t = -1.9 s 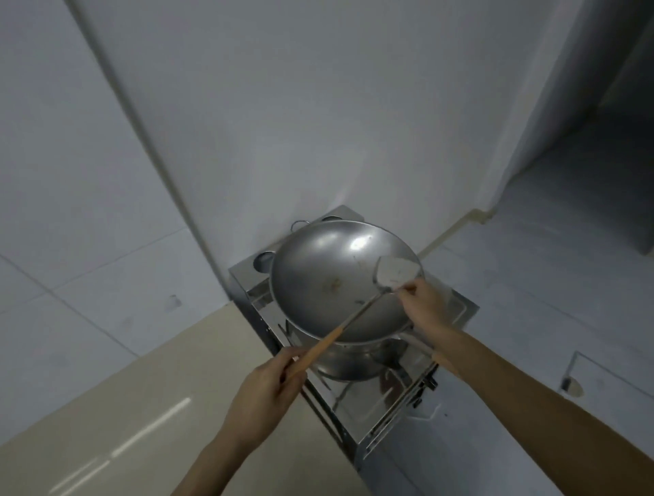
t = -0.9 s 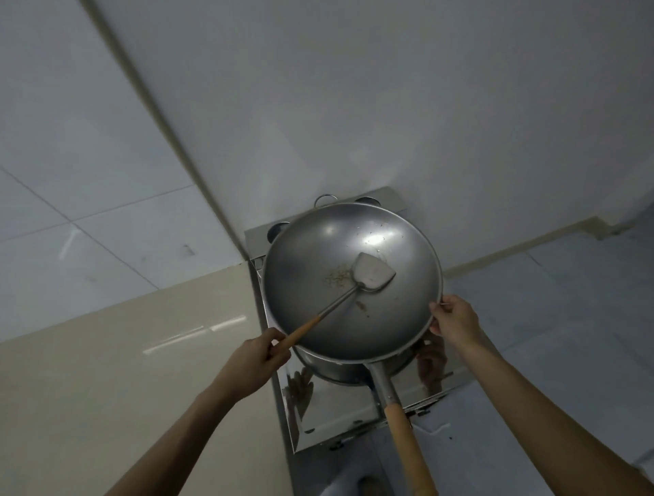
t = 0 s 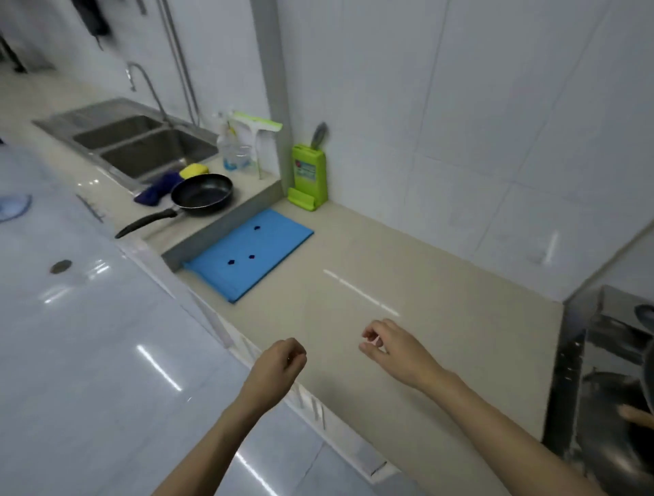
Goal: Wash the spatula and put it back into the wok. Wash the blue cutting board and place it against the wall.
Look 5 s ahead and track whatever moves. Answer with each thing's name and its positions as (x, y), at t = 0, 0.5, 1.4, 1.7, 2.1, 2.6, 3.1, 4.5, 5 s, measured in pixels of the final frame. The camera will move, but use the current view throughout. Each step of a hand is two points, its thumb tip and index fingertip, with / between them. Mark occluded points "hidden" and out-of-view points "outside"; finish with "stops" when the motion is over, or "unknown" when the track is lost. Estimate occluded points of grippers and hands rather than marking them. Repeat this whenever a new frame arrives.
blue cutting board: (249, 253) (249, 253) (258, 267) (278, 273) (291, 242) (181, 184) (68, 190) (122, 138) (138, 140)
left hand: (302, 353)/(304, 359) (185, 314)/(186, 317) (208, 279)/(202, 277) (214, 270)/(211, 267) (216, 218)/(219, 214) (83, 152)/(92, 157) outside (82, 102)/(89, 100) (107, 106)/(111, 101)
right hand: (361, 341)/(364, 336) (268, 301)/(273, 296) (293, 232)/(302, 224) (315, 232)/(322, 239) (344, 221)/(346, 231) (232, 164)/(228, 171) (108, 164)/(109, 169) (126, 152)/(131, 156) (154, 119)/(154, 119)

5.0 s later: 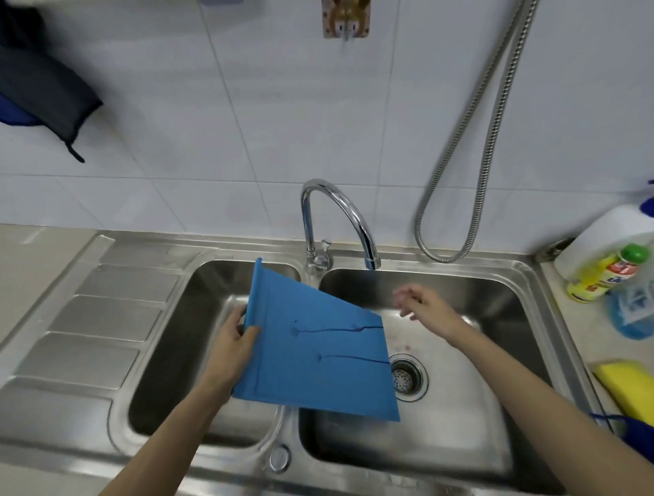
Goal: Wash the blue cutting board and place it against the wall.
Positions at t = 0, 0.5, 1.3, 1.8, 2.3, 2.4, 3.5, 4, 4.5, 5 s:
blue cutting board: (317, 346) (325, 335) (335, 334) (343, 341) (349, 336) (350, 337) (353, 350) (351, 343) (350, 341) (347, 339)
yellow and green sponge: (628, 389) (628, 389) (628, 389) (628, 389) (628, 389) (628, 389) (607, 362) (356, 368) (313, 344) (402, 364)
left hand: (259, 327)/(261, 308) (278, 314)/(275, 296) (287, 318)/(283, 300) (296, 327)/(291, 309) (302, 322)/(297, 305) (302, 325)/(297, 308) (297, 332)/(292, 317) (297, 330)/(294, 310) (298, 326)/(296, 315) (302, 324)/(299, 311)
right hand: (400, 300)/(393, 299) (322, 240)/(328, 256) (327, 260)/(322, 267) (371, 385)/(373, 375) (332, 377)/(354, 351) (340, 379)/(365, 359) (602, 371)/(636, 380) (358, 362)/(361, 370) (304, 343)/(315, 320) (394, 358)/(405, 349)

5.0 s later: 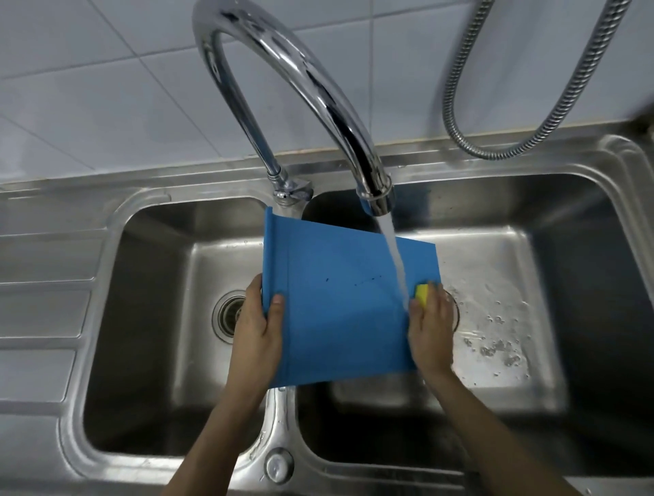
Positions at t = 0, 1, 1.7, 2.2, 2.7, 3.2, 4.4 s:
blue cutting board: (349, 302) (363, 301) stops
yellow and green sponge: (426, 304) (367, 300) (421, 308) (404, 284) (309, 337) (428, 307) (409, 247)
left hand: (278, 292)/(273, 272) (284, 290)/(284, 271) (285, 290)/(278, 276) (283, 294)/(277, 286) (285, 291)/(280, 287) stops
right hand: (416, 301)/(429, 285) (353, 303)/(368, 276) (411, 308)/(423, 287) (398, 286)/(409, 267) (290, 356)/(291, 311) (415, 309)/(432, 291) (400, 251)/(409, 236)

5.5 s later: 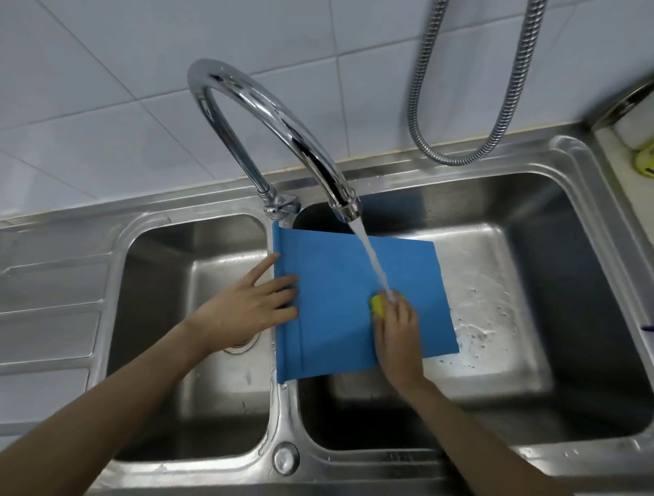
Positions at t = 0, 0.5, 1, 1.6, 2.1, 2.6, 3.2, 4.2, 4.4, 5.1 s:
blue cutting board: (363, 302) (394, 330) (393, 367) (340, 332) (341, 314) (348, 314) (350, 312) (359, 305) stops
yellow and green sponge: (384, 309) (525, 291) (503, 311) (335, 335) (302, 317) (362, 312) (411, 297) (330, 299) (317, 269) (330, 325)
left hand: (265, 304)/(287, 306) (410, 356)/(394, 313) (374, 302)/(349, 303) (267, 297)/(266, 308) (263, 286)/(263, 299) (268, 285)/(261, 286) (262, 287)/(266, 293) (286, 278)/(265, 250) stops
right hand: (378, 311)/(382, 295) (538, 273)/(528, 260) (516, 287)/(504, 274) (328, 324)/(334, 294) (293, 323)/(300, 290) (354, 316)/(368, 296) (405, 297)/(414, 287) (320, 295)/(328, 270) (309, 267)/(312, 244) (316, 328)/(324, 298)

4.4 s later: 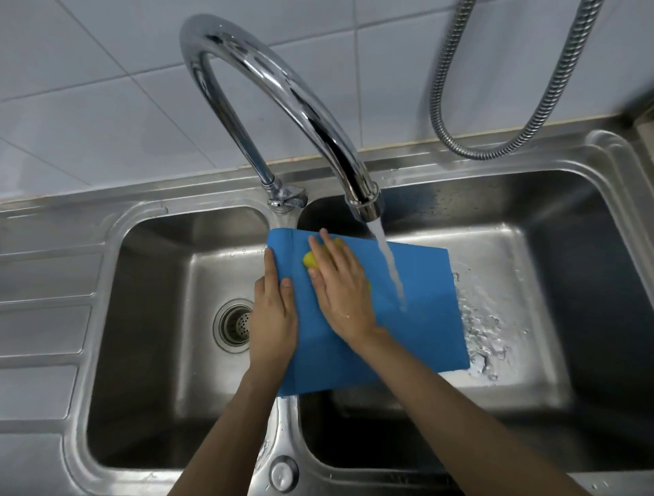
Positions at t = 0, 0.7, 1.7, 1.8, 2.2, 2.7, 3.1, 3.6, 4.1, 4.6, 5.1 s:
yellow and green sponge: (323, 268) (335, 329) (425, 280) (419, 285) (372, 264) (351, 320) (397, 307) (420, 296) (439, 283) outside outside
left hand: (287, 277)/(268, 247) (289, 277)/(269, 249) (287, 276)/(267, 247) (287, 276)/(267, 247) (288, 277)/(268, 248) (287, 277)/(268, 249) (286, 277)/(266, 249) (287, 278)/(268, 249) (297, 286)/(267, 267) (306, 304)/(271, 296) (303, 305)/(265, 282)
right hand: (315, 266)/(318, 240) (321, 333)/(330, 300) (419, 279)/(424, 268) (403, 278)/(412, 262) (362, 265)/(362, 245) (334, 328)/(329, 303) (385, 300)/(389, 279) (412, 305)/(405, 279) (440, 287)/(433, 268) outside (462, 315)/(477, 276)

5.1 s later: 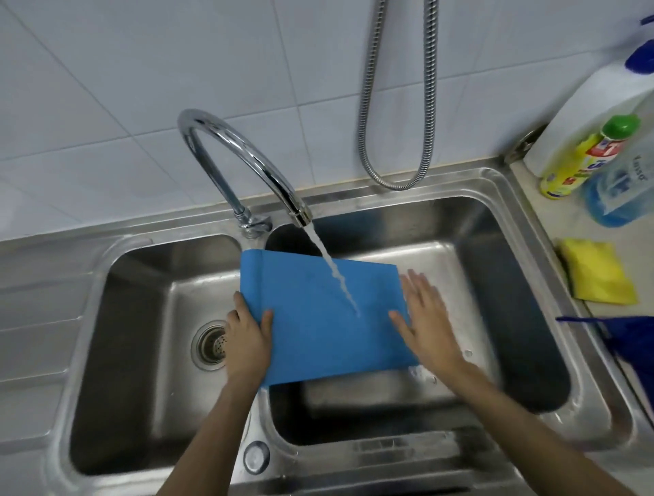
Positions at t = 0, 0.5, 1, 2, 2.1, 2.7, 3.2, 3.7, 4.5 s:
blue cutting board: (327, 315) (319, 308) (321, 310) (328, 314) (334, 313) (374, 305) (320, 332) (303, 334) (320, 311)
left hand: (270, 310)/(237, 294) (261, 306)/(236, 287) (261, 308)/(236, 286) (264, 333)/(258, 300) (254, 338)/(270, 308) (320, 303)/(307, 302) (250, 305)/(252, 320) (237, 292)/(240, 305) (255, 279)/(252, 285)
right hand: (393, 306)/(407, 278) (324, 281)/(338, 263) (272, 303)/(284, 270) (318, 372)/(318, 316) (327, 365)/(321, 317) (382, 284)/(387, 263) (321, 326)/(348, 281) (266, 336)/(270, 303) (263, 325)/(270, 290)

